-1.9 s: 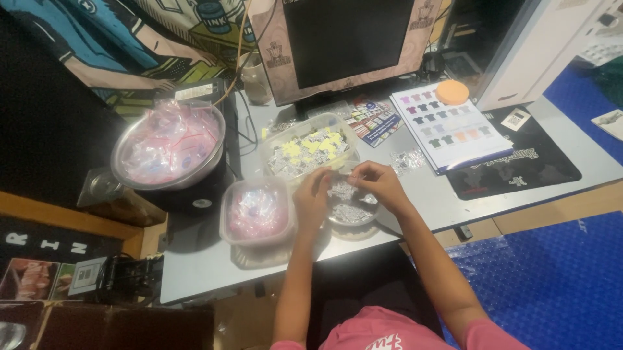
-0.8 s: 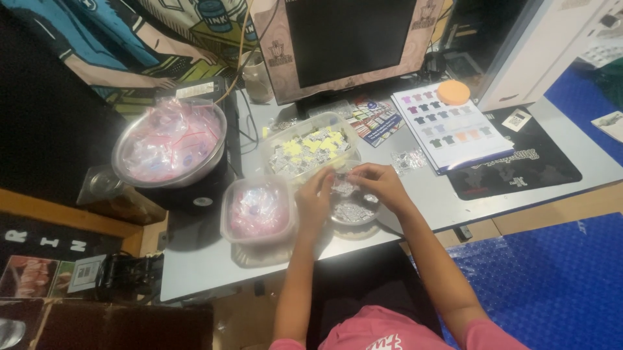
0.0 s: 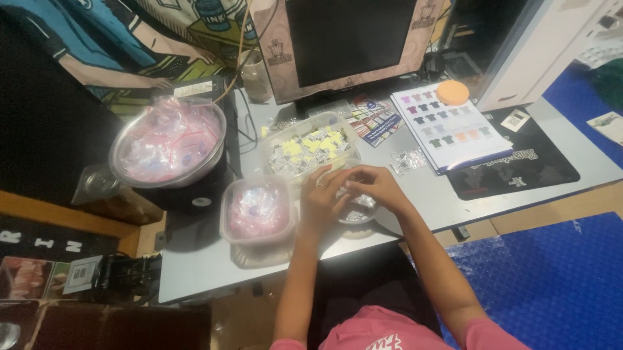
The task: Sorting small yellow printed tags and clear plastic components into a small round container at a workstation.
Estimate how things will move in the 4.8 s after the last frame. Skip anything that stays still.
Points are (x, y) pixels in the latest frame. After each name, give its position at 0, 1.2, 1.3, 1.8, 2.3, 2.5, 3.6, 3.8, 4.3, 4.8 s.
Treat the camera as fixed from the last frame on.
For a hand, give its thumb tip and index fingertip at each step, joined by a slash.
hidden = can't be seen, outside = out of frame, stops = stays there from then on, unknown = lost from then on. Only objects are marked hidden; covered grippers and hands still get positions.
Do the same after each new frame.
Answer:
left hand: (354, 194)/(351, 171) (352, 188)/(329, 164) (352, 187)/(330, 164) (362, 192)/(345, 168) (356, 191)/(342, 170) (358, 192)/(344, 170) (361, 196)/(347, 167) (357, 192)/(349, 171) (350, 189)/(343, 171) (352, 189)/(344, 171)
right hand: (341, 187)/(340, 174) (346, 174)/(347, 169) (352, 168)/(354, 164) (355, 169)/(358, 159) (347, 181)/(348, 174) (346, 179)/(349, 174) (344, 185)/(352, 171) (346, 183)/(351, 174) (347, 181)/(347, 172) (345, 183)/(346, 175)

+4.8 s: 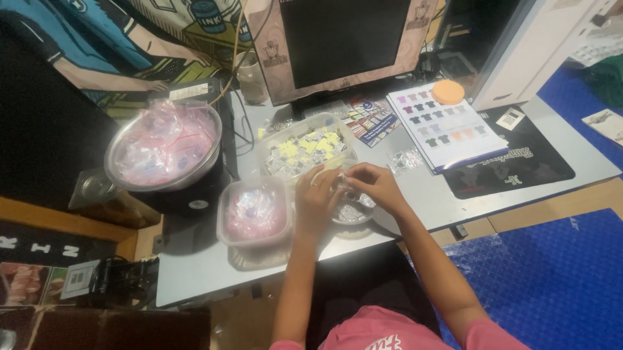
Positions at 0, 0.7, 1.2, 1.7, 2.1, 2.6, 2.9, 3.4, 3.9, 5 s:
small clear plastic bag with printed tags: (343, 185) (339, 183) (338, 184) (338, 183) (339, 185) (339, 185) (339, 185) (343, 189) (332, 186) (334, 175)
left hand: (349, 190)/(341, 172) (320, 176)/(312, 160) (326, 178)/(319, 165) (326, 178)/(318, 164) (331, 179)/(324, 170) (336, 181)/(329, 170) (339, 182)/(330, 167) (354, 197)/(351, 174) (336, 184)/(318, 163) (344, 170)/(327, 150)
right hand: (342, 184)/(343, 176) (345, 179)/(347, 174) (346, 178)/(345, 171) (347, 177)/(345, 170) (345, 181)/(344, 174) (342, 183)/(343, 175) (343, 179)/(343, 174) (343, 185)/(341, 177) (331, 197)/(330, 186) (340, 179)/(339, 180)

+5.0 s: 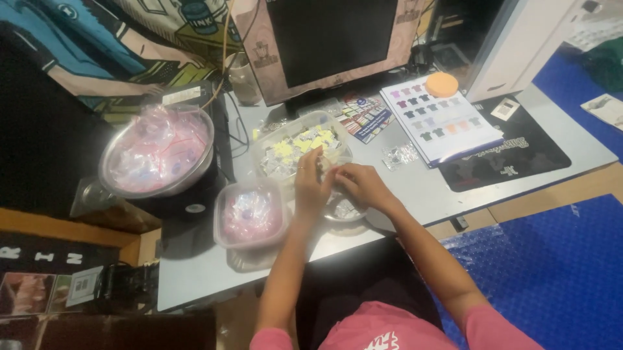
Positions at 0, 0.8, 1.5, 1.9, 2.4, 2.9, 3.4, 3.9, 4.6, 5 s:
small clear plastic bag with printed tags: (328, 173) (326, 168) (332, 164) (338, 163) (336, 167) (334, 171) (334, 173) (339, 173) stops
left hand: (338, 168)/(319, 148) (336, 168)/(318, 150) (341, 174)/(324, 153) (343, 175)/(324, 153) (343, 174)/(330, 155) (343, 175)/(331, 156) (341, 174)/(333, 158) (347, 177)/(342, 162) stops
right hand: (334, 176)/(334, 177) (333, 157)/(334, 156) (342, 159)/(345, 156) (346, 158)/(351, 151) (341, 163)/(344, 160) (337, 170)/(340, 165) (336, 170)/(337, 164) (340, 172)/(346, 160) (334, 173)/(332, 165) (332, 172)/(335, 167)

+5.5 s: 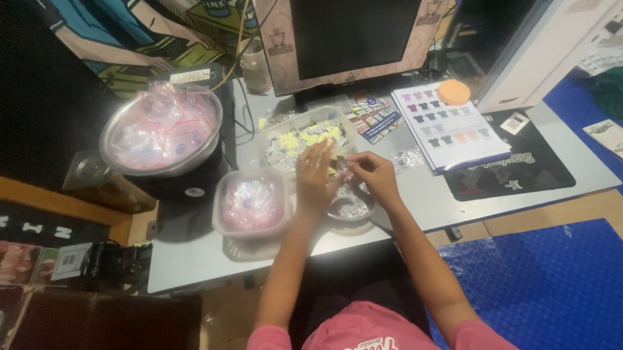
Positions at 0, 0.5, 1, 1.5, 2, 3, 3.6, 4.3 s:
left hand: (350, 172)/(334, 143) (319, 159)/(317, 145) (328, 159)/(318, 145) (330, 159)/(320, 145) (324, 158)/(323, 156) (328, 157)/(328, 157) (331, 158)/(329, 157) (358, 179)/(345, 148)

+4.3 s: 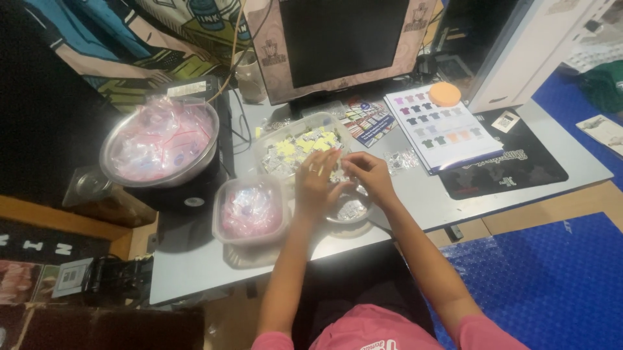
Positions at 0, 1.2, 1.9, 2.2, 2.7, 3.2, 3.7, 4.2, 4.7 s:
small clear plastic bag with printed tags: (338, 172) (330, 176) (335, 174) (334, 175) (337, 187) (341, 186) (349, 183) (345, 179) (343, 181)
left hand: (353, 182)/(339, 152) (327, 163)/(314, 149) (347, 181)/(339, 155) (343, 175)/(337, 156) (317, 158)/(324, 151) (330, 168)/(334, 159) (356, 196)/(346, 181) (338, 169)/(335, 169) (340, 171)/(337, 169)
right hand: (341, 163)/(341, 159) (331, 175)/(330, 165) (337, 161)/(331, 163) (335, 163)/(331, 165) (340, 171)/(340, 168) (349, 181)/(346, 178) (360, 166)/(354, 167) (356, 163)/(352, 161) (347, 173)/(347, 169)

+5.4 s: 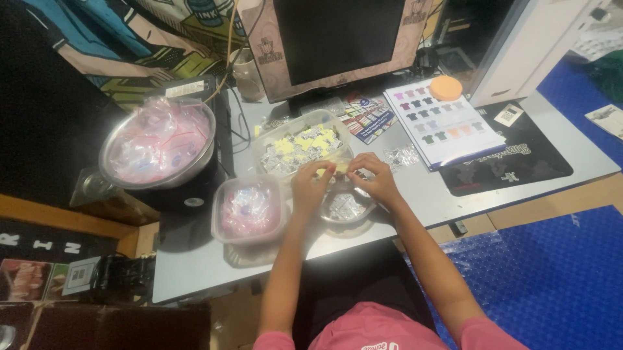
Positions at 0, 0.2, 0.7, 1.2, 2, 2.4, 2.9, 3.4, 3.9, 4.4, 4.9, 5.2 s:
small clear plastic bag with printed tags: (341, 182) (342, 179) (347, 181) (347, 181) (348, 177) (352, 181) (400, 159) stops
small empty clear plastic bag: hidden hidden hidden hidden hidden hidden hidden hidden (237, 204) (314, 185) (345, 176) (345, 176)
left hand: (336, 168)/(333, 166) (337, 168)/(333, 167) (341, 172)/(338, 172) (338, 170)/(335, 171) (352, 183)/(336, 164) (348, 182)/(346, 177) (328, 164)/(328, 158) (328, 169)/(331, 164) (260, 214)/(240, 208) (334, 180)/(319, 171) (345, 168)/(342, 154) (345, 168)/(335, 151)
right hand: (345, 175)/(348, 174) (347, 171)/(347, 167) (347, 172)/(348, 170) (347, 172)/(348, 171) (351, 166)/(352, 164) (348, 174)/(349, 168) (387, 149)/(393, 151) (385, 147)/(390, 142) (372, 149)/(376, 149) (371, 151)/(369, 152) (352, 169)/(354, 163) (348, 171)/(352, 164)

